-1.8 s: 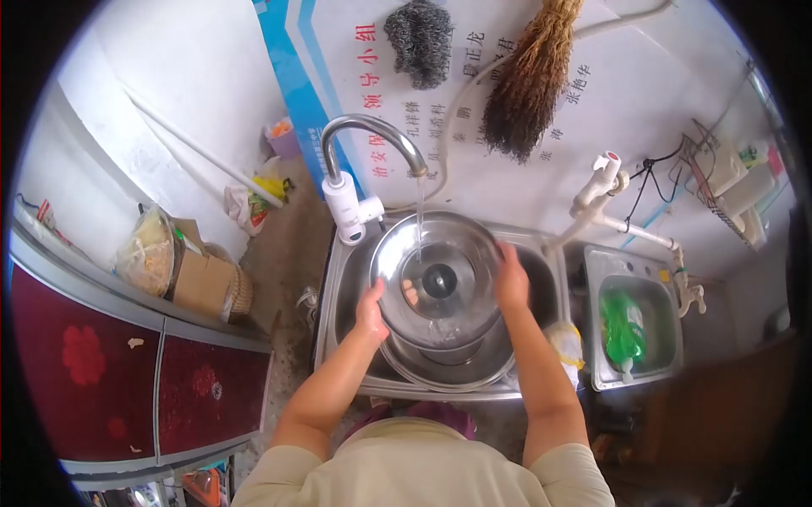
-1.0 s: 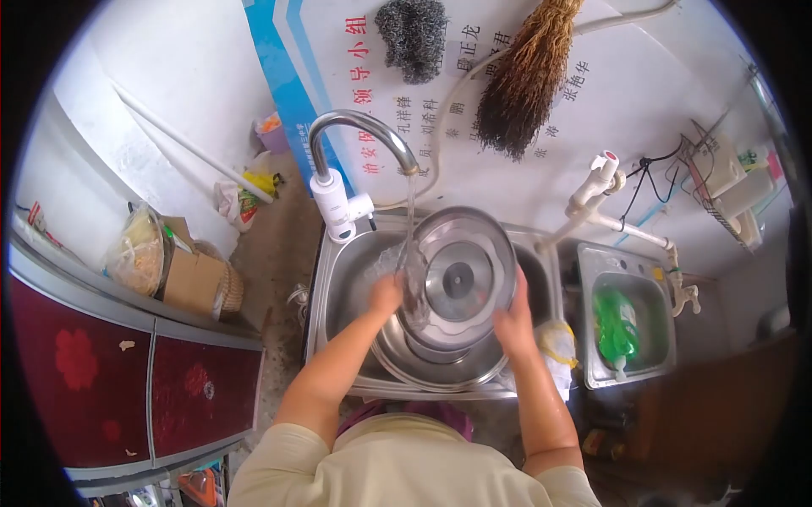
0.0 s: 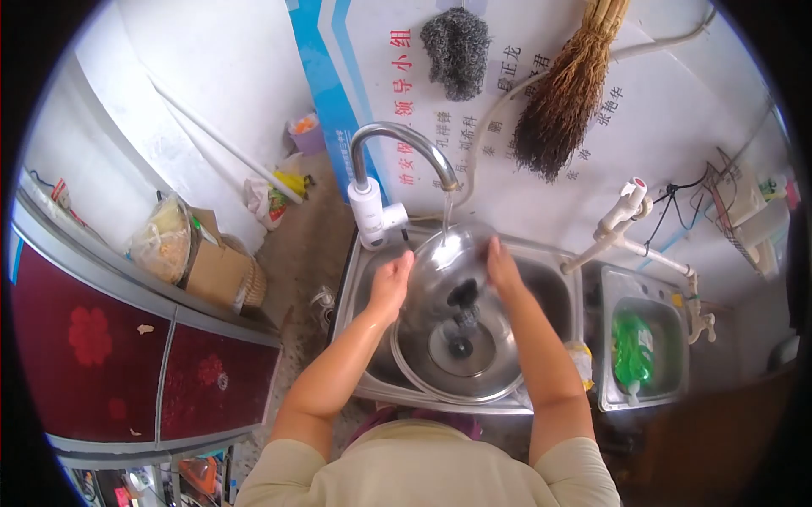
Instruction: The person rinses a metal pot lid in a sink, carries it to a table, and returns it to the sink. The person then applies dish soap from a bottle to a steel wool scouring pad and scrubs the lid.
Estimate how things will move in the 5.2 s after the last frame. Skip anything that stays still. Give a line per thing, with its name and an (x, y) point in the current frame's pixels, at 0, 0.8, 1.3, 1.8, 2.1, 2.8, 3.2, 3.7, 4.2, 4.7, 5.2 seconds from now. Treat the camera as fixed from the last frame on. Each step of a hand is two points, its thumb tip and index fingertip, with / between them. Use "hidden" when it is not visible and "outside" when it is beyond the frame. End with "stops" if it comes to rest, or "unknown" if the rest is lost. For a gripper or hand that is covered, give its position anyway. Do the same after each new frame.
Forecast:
steel pot lid with black knob: (453, 279) (460, 261) (477, 264) (487, 264) (487, 264) (487, 264) (487, 264) (456, 280) (453, 281) stops
left hand: (409, 252)/(417, 270) (411, 250)/(417, 260) (462, 258)/(452, 226) (489, 252)/(490, 218) (483, 250)/(483, 224) (434, 257)/(436, 244) (433, 271)/(426, 259) (434, 254)/(420, 258) (409, 237)/(407, 250) (405, 237)/(401, 257) (411, 240)/(405, 250)
right hand: (493, 237)/(494, 247) (408, 283)/(455, 234) (461, 272)/(509, 252) (405, 331)/(396, 299) (444, 252)/(437, 235) (396, 260)/(399, 248) (423, 252)/(434, 252) (507, 248)/(497, 260) (508, 251)/(495, 263) (497, 249)/(485, 262) (500, 255)/(488, 266)

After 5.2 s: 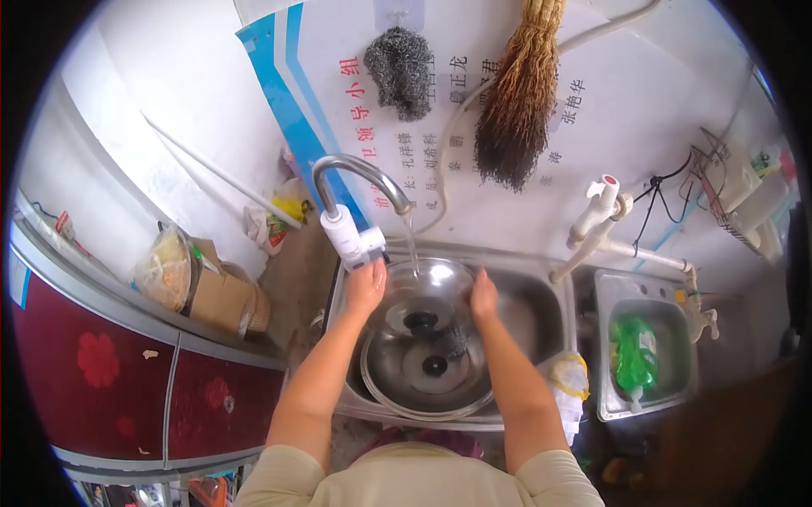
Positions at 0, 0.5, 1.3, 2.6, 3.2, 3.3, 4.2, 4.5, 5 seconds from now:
steel pot lid with black knob: (422, 302) (434, 307) (444, 316) (458, 344) (480, 370) (514, 404) hidden hidden hidden
left hand: (388, 262)/(384, 272) (401, 269)/(393, 288) (410, 332)/(382, 342) (380, 284)/(388, 258) (429, 365)/(441, 332) (446, 381)/(455, 336) outside unknown
right hand: (482, 269)/(471, 282) (478, 258)/(473, 271) (495, 279)/(461, 301) (483, 392)/(509, 368) (489, 430)/(514, 409) (514, 449)/(547, 438) outside unknown

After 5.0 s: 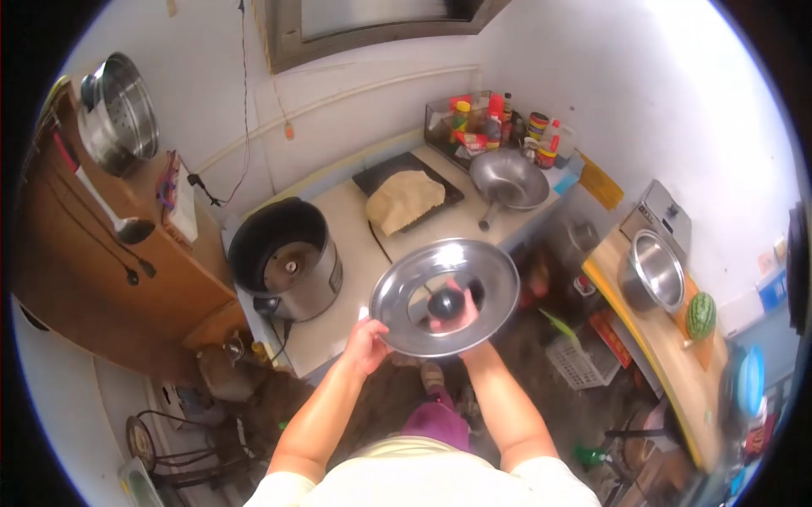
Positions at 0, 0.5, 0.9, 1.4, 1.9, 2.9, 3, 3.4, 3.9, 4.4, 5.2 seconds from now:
steel pot lid with black knob: (444, 298) (514, 200) (611, 224) (654, 274) (652, 277) (654, 274) (654, 272) (627, 259) (625, 259) (646, 258) (648, 257)
stainless steel pot: (653, 271) (653, 271) (653, 271) (653, 271) (653, 271) (630, 296) (629, 294) (598, 285) (594, 286) (619, 282) (622, 277)
left hand: (386, 326)/(390, 313) (467, 192)/(472, 195) (546, 208)/(547, 211) (623, 255)/(627, 245) (628, 268)/(640, 256) (633, 267)/(635, 256) (642, 262)/(633, 250) (616, 243)/(605, 234) (619, 245)/(605, 235) (625, 258)/(621, 242) (482, 258)/(467, 236)
right hand: (465, 291)/(449, 280) (529, 193)/(527, 185) (636, 203)/(645, 208) (662, 252)/(671, 252) (666, 253)/(675, 253) (665, 287)/(667, 310) (663, 284)/(661, 300) (640, 284)/(636, 296) (637, 285)/(632, 289) (653, 282)/(648, 285) (492, 256)/(489, 245)

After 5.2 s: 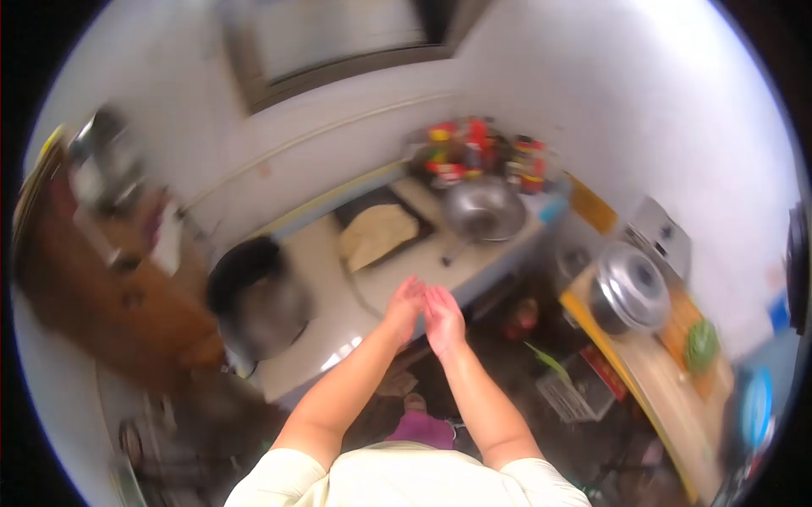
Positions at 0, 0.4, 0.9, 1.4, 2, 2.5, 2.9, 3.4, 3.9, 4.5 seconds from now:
left hand: (424, 302)/(414, 277) (241, 445)/(229, 428) outside unknown
right hand: (433, 300)/(437, 286) (248, 439)/(247, 419) outside unknown

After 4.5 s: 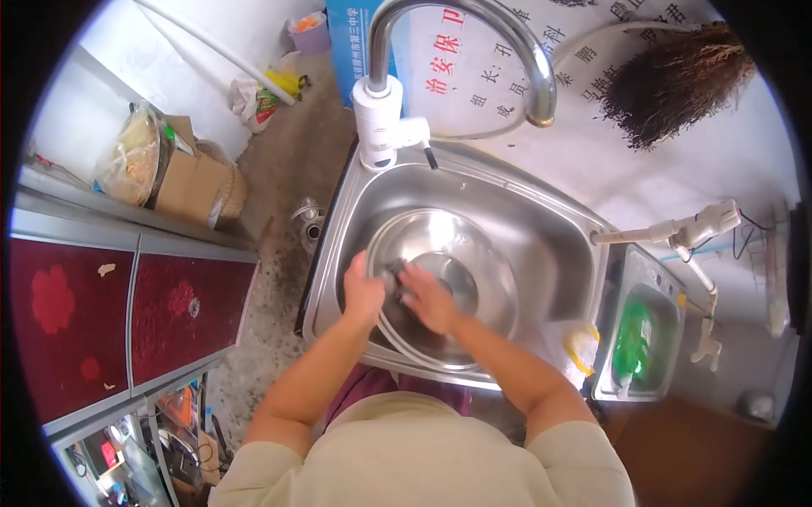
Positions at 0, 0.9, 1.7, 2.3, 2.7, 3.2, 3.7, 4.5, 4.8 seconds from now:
large steel pot lid with glass center: (440, 288) (448, 288) (478, 250) (483, 280) (486, 288) (467, 266) (454, 264) (474, 275) (483, 283)
steel wool scouring pad: (397, 279) (441, 223) (555, 210) (539, 240) (486, 251) (546, 242) (533, 240) (524, 234) (524, 241)
left hand: (377, 279)/(371, 250) (388, 276)/(382, 245) (437, 238)/(461, 202) (453, 255)/(448, 250) (464, 257)/(461, 249) (427, 239)/(412, 239) (425, 235)/(399, 241) (453, 239)/(442, 235) (452, 254)/(437, 257)
right hand: (406, 295)/(406, 270) (439, 233)/(446, 202) (538, 219)/(556, 191) (531, 240)/(547, 232) (499, 237)/(500, 235) (523, 241)/(545, 240) (510, 241)/(531, 235) (515, 232)/(532, 222) (514, 238)/(530, 234)

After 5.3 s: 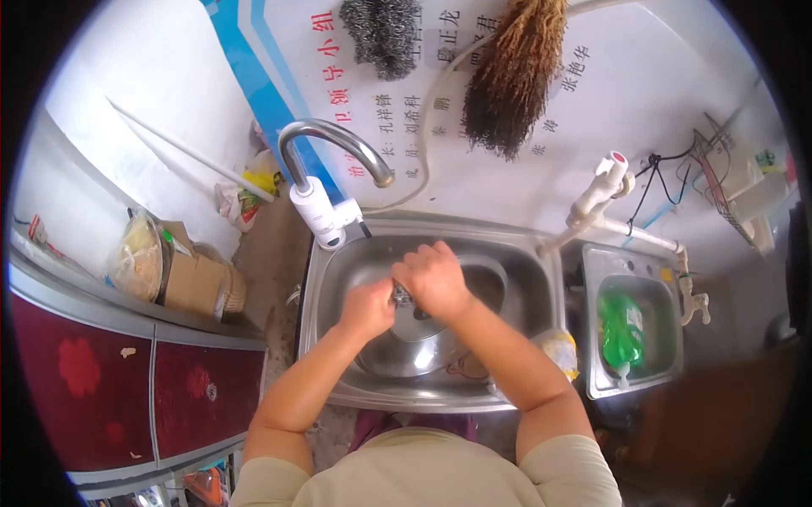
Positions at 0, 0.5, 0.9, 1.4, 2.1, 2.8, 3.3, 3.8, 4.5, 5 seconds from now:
large steel pot lid with glass center: (421, 319) (407, 311) (402, 311) (420, 314) (416, 312) (402, 311) (419, 320) (400, 317) (416, 321) (410, 315)
steel wool scouring pad: (402, 293) (462, 269) (472, 277) (446, 270) (453, 271) (477, 282) (420, 294) (428, 284) (406, 297) (448, 274)
left hand: (401, 291)/(384, 295) (382, 280)/(369, 281) (372, 289)/(354, 292) (390, 293)/(380, 293) (387, 289)/(370, 291) (365, 295)/(350, 297) (398, 295)/(393, 293) (395, 284)/(387, 281) (401, 295)/(386, 292) (385, 286)/(368, 289)
right hand: (412, 284)/(409, 274) (451, 274)/(464, 259) (452, 277)/(471, 269) (445, 271)/(451, 263) (449, 270)/(463, 263) (455, 286)/(474, 276) (417, 281)/(434, 271) (420, 282)/(437, 270) (415, 280)/(416, 279) (446, 271)/(455, 262)

